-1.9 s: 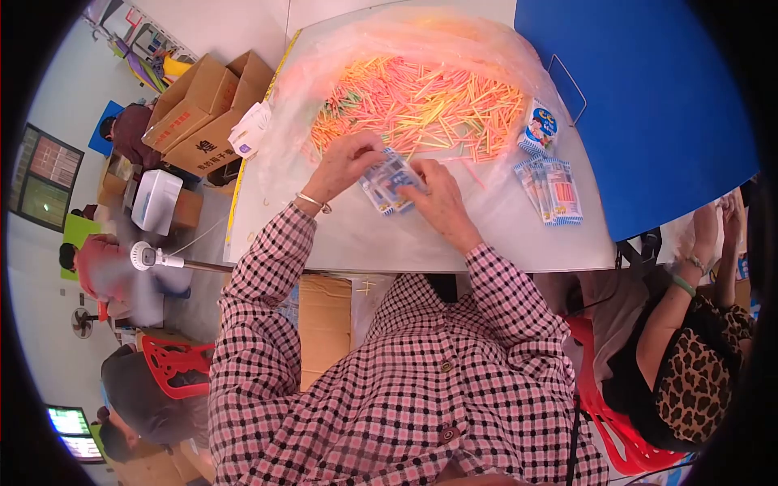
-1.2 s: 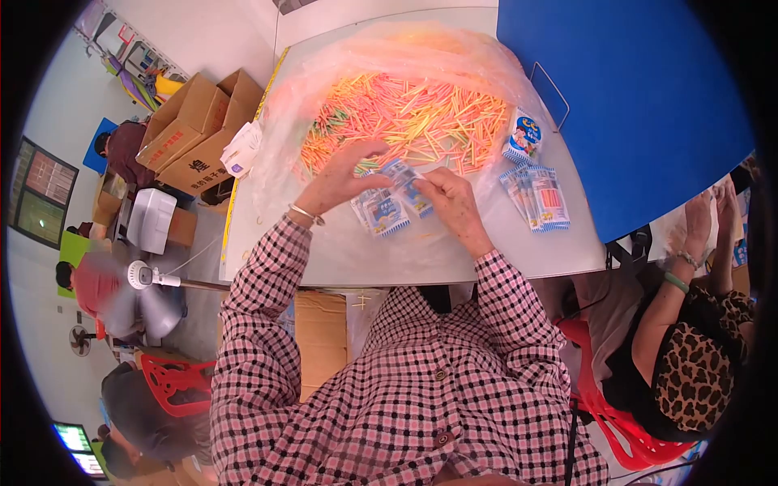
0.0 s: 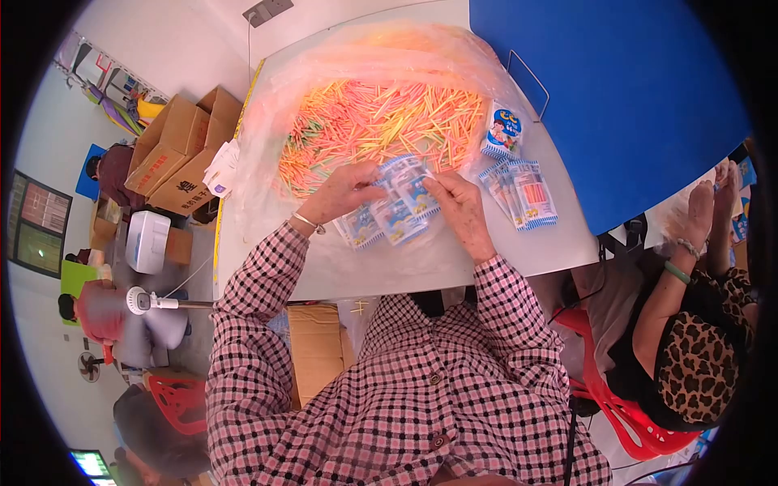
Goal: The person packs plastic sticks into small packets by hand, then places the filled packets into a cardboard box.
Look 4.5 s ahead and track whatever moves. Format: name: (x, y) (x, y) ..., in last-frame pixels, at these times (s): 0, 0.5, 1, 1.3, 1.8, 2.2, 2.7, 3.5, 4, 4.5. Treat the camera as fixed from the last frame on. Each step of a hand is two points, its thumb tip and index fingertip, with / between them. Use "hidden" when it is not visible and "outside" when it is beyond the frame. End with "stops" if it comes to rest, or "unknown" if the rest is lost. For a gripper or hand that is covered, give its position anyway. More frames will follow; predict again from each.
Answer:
blue and white clear packet: (411, 186) (409, 203) (408, 196) (405, 198) (400, 196) (403, 192) (402, 195) (397, 209) (399, 207) (382, 180)
bunch of pink and orange plastic sticks: hidden hidden hidden hidden hidden (312, 100) (347, 135) (363, 159) (370, 169) (384, 187)
left hand: (384, 191)/(386, 182) (403, 178)/(396, 176) (336, 125)/(338, 116) (314, 114)/(324, 97) (321, 108)/(326, 96) (327, 103)/(323, 98) (338, 116)/(355, 120) (372, 147)/(391, 159) (378, 158)/(400, 160) (367, 150)/(384, 145)
right hand: (425, 185)/(424, 180) (419, 193)/(415, 187) (422, 190)/(420, 187) (421, 192)/(419, 186) (414, 193)/(416, 188) (416, 190)/(419, 189) (416, 190)/(411, 195) (410, 199)/(407, 208) (410, 198)/(409, 207) (397, 176)/(389, 179)

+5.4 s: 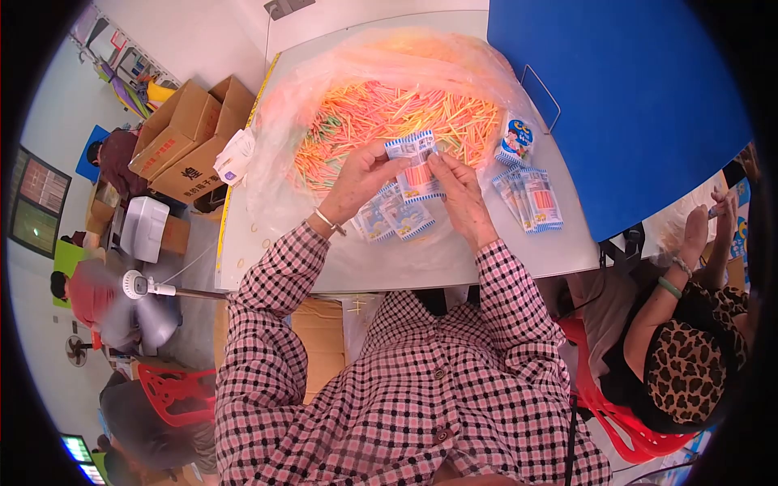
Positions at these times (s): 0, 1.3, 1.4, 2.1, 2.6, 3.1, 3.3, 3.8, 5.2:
blue and white clear packet: (415, 166) (487, 196) stops
blue and white clear packet: (407, 214) (407, 208) (410, 202) (410, 198) (434, 175) (451, 166) (451, 166) (451, 164) (401, 133)
bunch of pink and orange plastic sticks: (417, 176) (485, 199) stops
bunch of pink and orange plastic sticks: hidden hidden hidden hidden hidden hidden hidden (360, 126) (399, 190)
left hand: (404, 161)/(410, 154) (386, 192)/(381, 183) (386, 189)/(382, 183) (367, 156)/(368, 139) (374, 159)/(366, 124) (378, 155)/(373, 131) (382, 148)/(376, 132) (372, 136)/(365, 131) (414, 174)/(421, 179)
right hand: (430, 161)/(416, 161) (419, 202)/(428, 181) (413, 201)/(419, 186) (419, 197)/(426, 205) (437, 186)/(439, 188) (458, 173)/(452, 182) (457, 173)/(451, 182) (457, 171)/(451, 173) (406, 137)/(396, 138)

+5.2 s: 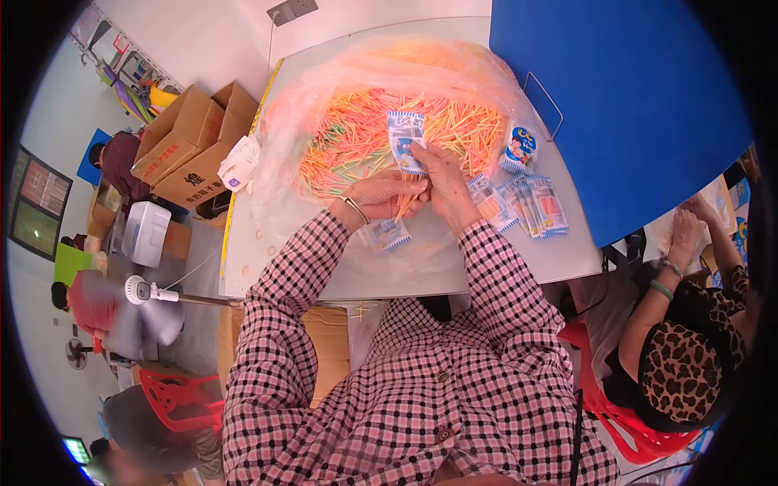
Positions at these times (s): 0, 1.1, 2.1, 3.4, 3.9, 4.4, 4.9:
blue and white clear packet: (408, 142) (423, 213) stops
bunch of pink and orange plastic sticks: (406, 198) (387, 151) (388, 166) (408, 178) (427, 210) (428, 223) (427, 218)
left hand: (421, 182)/(427, 187) (394, 134)/(410, 149) (399, 156)/(413, 171) (391, 157)/(407, 146) (381, 140)/(395, 120) (411, 192)/(425, 172) (404, 175)/(412, 162)
right hand: (413, 145)/(403, 147) (429, 208)/(421, 209) (433, 215)/(422, 217) (431, 213)/(423, 213) (437, 209)/(428, 213) (434, 209)/(422, 203) (434, 206)/(424, 198)

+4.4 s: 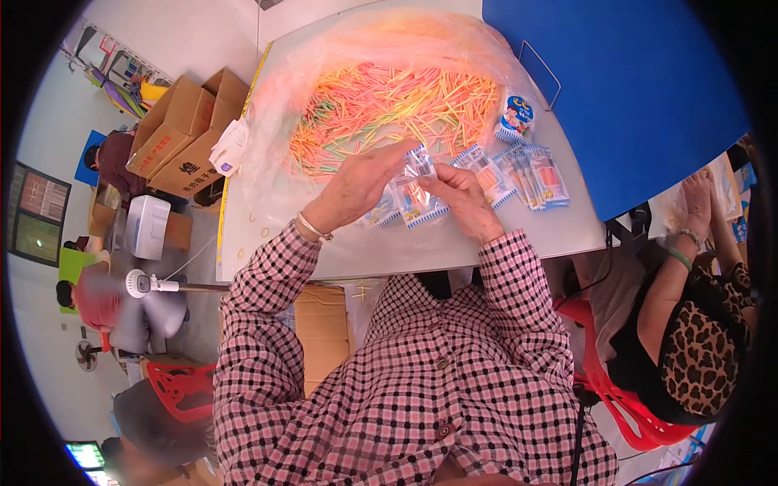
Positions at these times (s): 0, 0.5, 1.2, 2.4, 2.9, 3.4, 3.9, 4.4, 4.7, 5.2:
blue and white clear packet: (417, 187) (415, 181) (426, 179) (423, 190) (425, 189) (424, 188) (421, 193) (423, 205) (428, 210) (480, 186)
bunch of pink and orange plastic sticks: (418, 196) (417, 190) (428, 186) (424, 195) (426, 194) (425, 194) (427, 203) (427, 214) (430, 218) (484, 194)
left hand: (398, 163)/(412, 141) (389, 146)/(398, 132) (372, 131)/(387, 117) (394, 134)/(393, 99) (377, 107)/(378, 79) (411, 151)/(417, 146) (422, 188)/(417, 159) (422, 212)/(417, 162) (433, 209)/(428, 156) (363, 182)/(359, 163)
right hand: (425, 181)/(413, 175) (424, 177)/(414, 169) (432, 178)/(426, 171) (426, 186)/(414, 179) (430, 185)/(418, 177) (429, 181)/(418, 176) (442, 190)/(430, 185) (445, 213)/(436, 214) (446, 215)/(440, 215) (496, 193)/(502, 179)

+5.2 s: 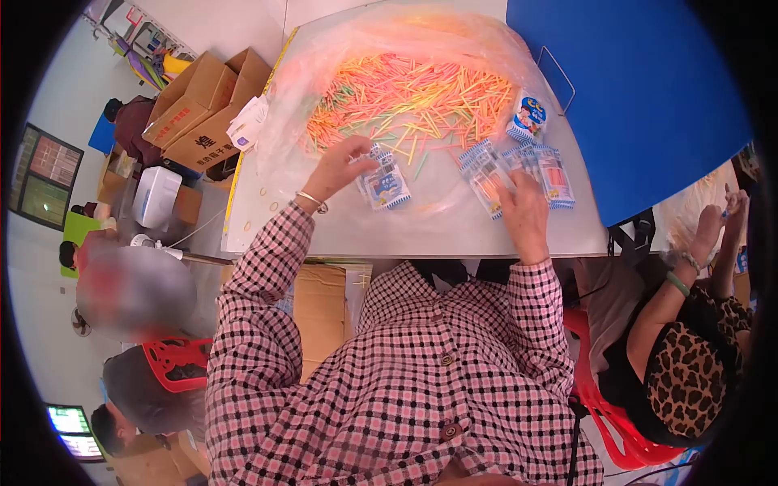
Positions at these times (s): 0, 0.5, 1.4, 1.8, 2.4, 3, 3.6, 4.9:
blue and white clear packet: (385, 181) (384, 173) (400, 169) (424, 158) (403, 186) (402, 188) (403, 189) (432, 195)
left hand: (375, 163)/(373, 145) (379, 167)/(373, 157) (384, 163)/(381, 156) (389, 163)/(385, 154) (402, 171)/(400, 166) (305, 131)/(317, 116) (311, 127)/(318, 115) (398, 117)/(412, 128)
right hand: (503, 186)/(510, 173) (417, 183)/(428, 162) (433, 165)/(438, 161) (439, 165)/(443, 164) (420, 183)/(422, 179) (420, 186)/(424, 186) (421, 186)/(424, 186) (438, 193)/(437, 196)

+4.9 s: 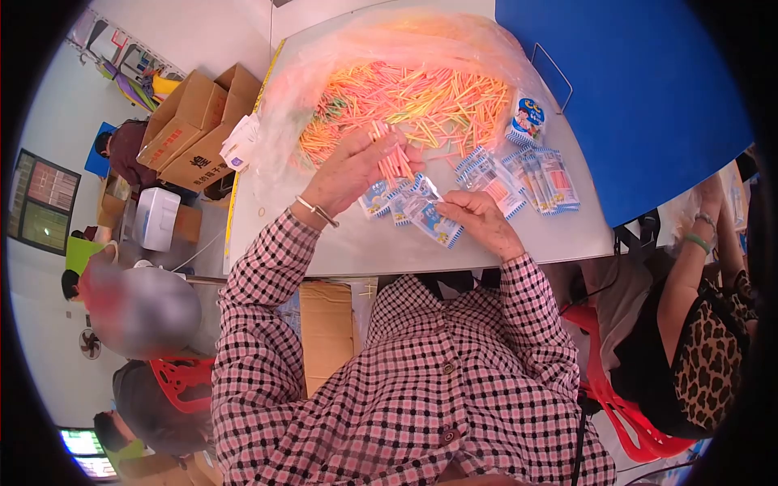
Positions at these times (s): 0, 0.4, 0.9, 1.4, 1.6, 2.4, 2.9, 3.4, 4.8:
blue and white clear packet: (434, 214) (437, 210) (436, 209) (433, 196) (431, 198) (428, 202) (445, 185) (438, 196) (427, 195)
bunch of pink and orange plastic sticks: (391, 156) (394, 157) (404, 166) (421, 169) (427, 192) (431, 211) (445, 193) (439, 203) (428, 204)
left hand: (394, 133)/(409, 144) (396, 141)/(412, 143) (407, 158)/(420, 160) (390, 130)/(417, 129) (382, 111)/(416, 111) (416, 164)/(429, 153) (404, 205)/(409, 194) (408, 154)/(411, 141) (434, 188)/(430, 148)
right hand: (440, 208)/(439, 211) (442, 207)/(438, 209) (443, 207)/(442, 210) (446, 193)/(442, 192) (443, 196)/(441, 193) (442, 198)/(435, 195) (464, 184)/(458, 184) (455, 192)/(448, 191) (441, 204)/(434, 199)

